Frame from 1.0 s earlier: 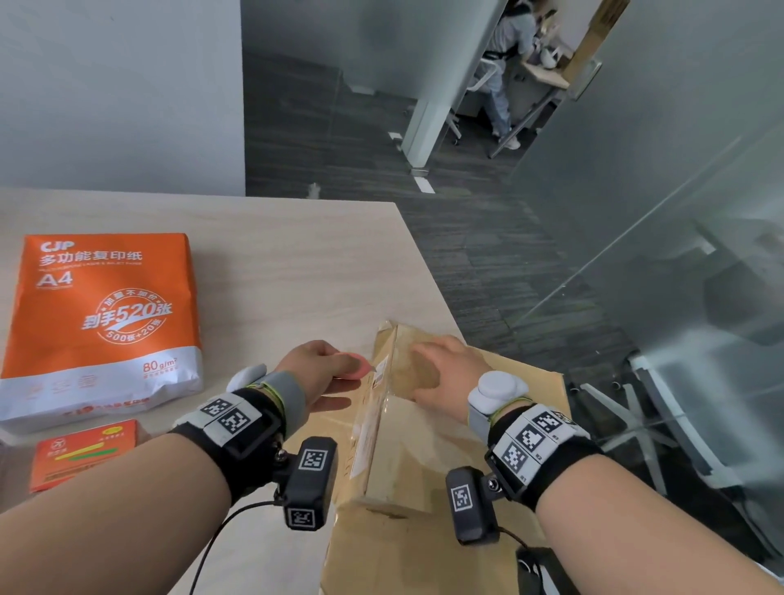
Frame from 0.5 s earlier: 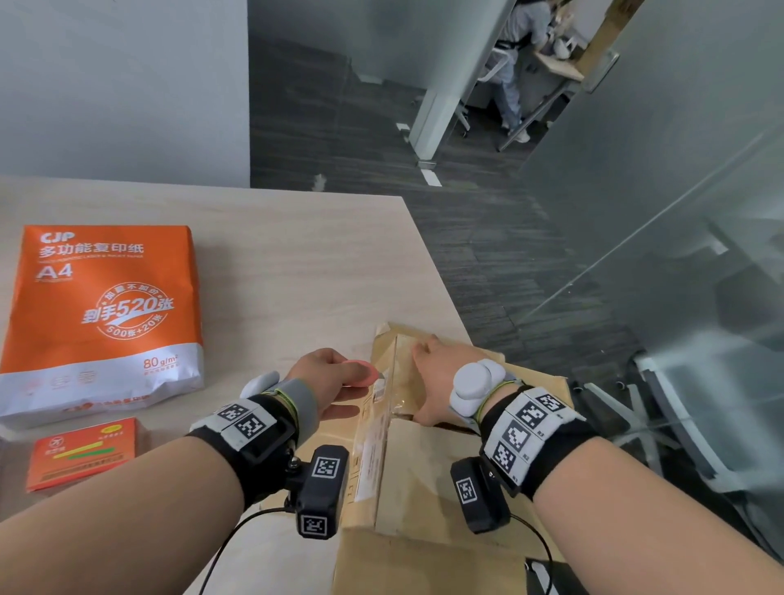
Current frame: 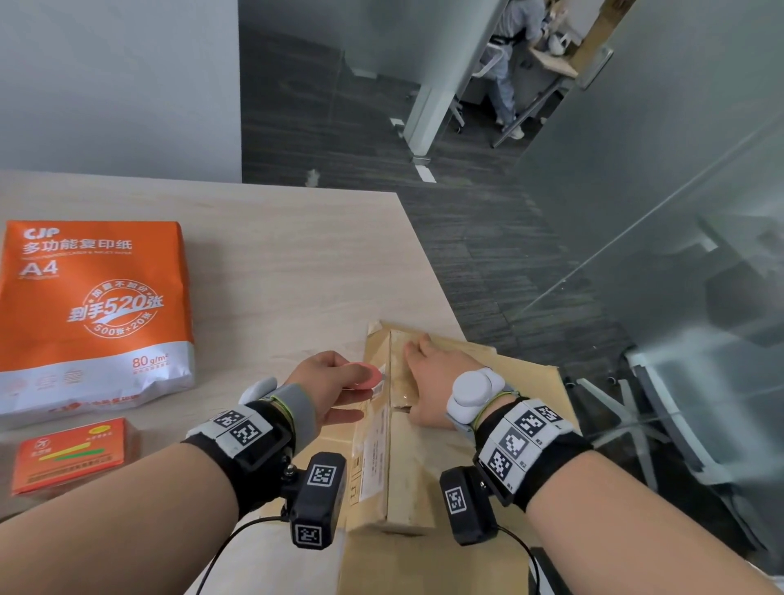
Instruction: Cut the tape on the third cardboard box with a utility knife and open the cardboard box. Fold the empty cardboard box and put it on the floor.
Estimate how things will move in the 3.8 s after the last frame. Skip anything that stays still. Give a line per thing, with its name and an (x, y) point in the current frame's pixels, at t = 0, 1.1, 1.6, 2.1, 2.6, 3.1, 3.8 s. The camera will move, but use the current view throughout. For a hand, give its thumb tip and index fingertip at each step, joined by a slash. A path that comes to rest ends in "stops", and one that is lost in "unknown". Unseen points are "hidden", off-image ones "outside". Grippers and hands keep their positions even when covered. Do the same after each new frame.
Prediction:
brown cardboard box: (423, 448) (415, 451) (416, 457) (460, 463) (531, 537) (486, 513) (523, 497)
small pink utility knife: (366, 377) (258, 411) (250, 413) (242, 416) stops
left hand: (370, 369)/(351, 369) (272, 412)/(252, 411) (266, 395)/(262, 399) (449, 519)/(437, 411) (539, 495)/(485, 498) (477, 575)/(486, 498) (466, 468)/(468, 446)
right hand: (415, 405)/(415, 356) (415, 414)/(413, 349) (410, 416)/(406, 354) (494, 426)/(476, 406) (624, 483)/(621, 503) (524, 535)/(503, 493) (647, 486)/(631, 460)

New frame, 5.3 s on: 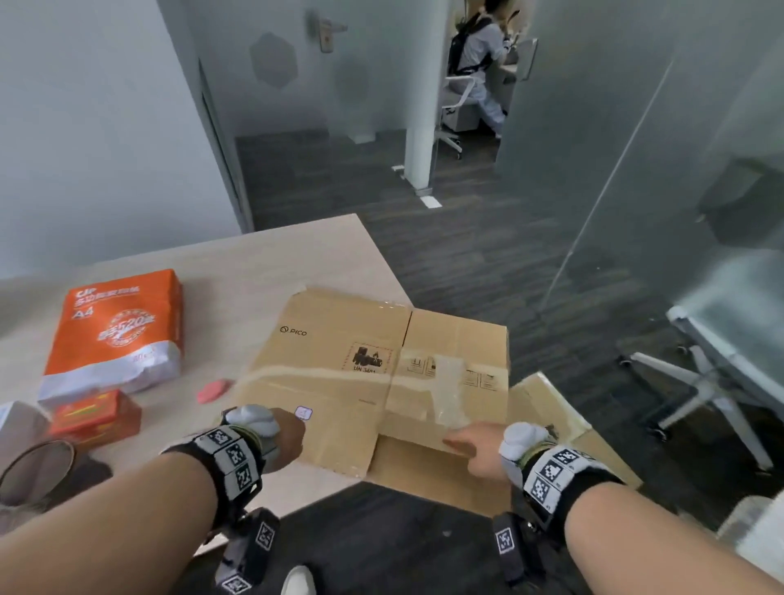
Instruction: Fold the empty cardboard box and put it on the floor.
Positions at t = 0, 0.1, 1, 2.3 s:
brown cardboard box: (386, 393) (384, 396) (402, 395) (608, 382)
right hand: (469, 459)/(447, 433) (437, 465)/(442, 460) (511, 406)/(521, 427) (700, 411)/(702, 410)

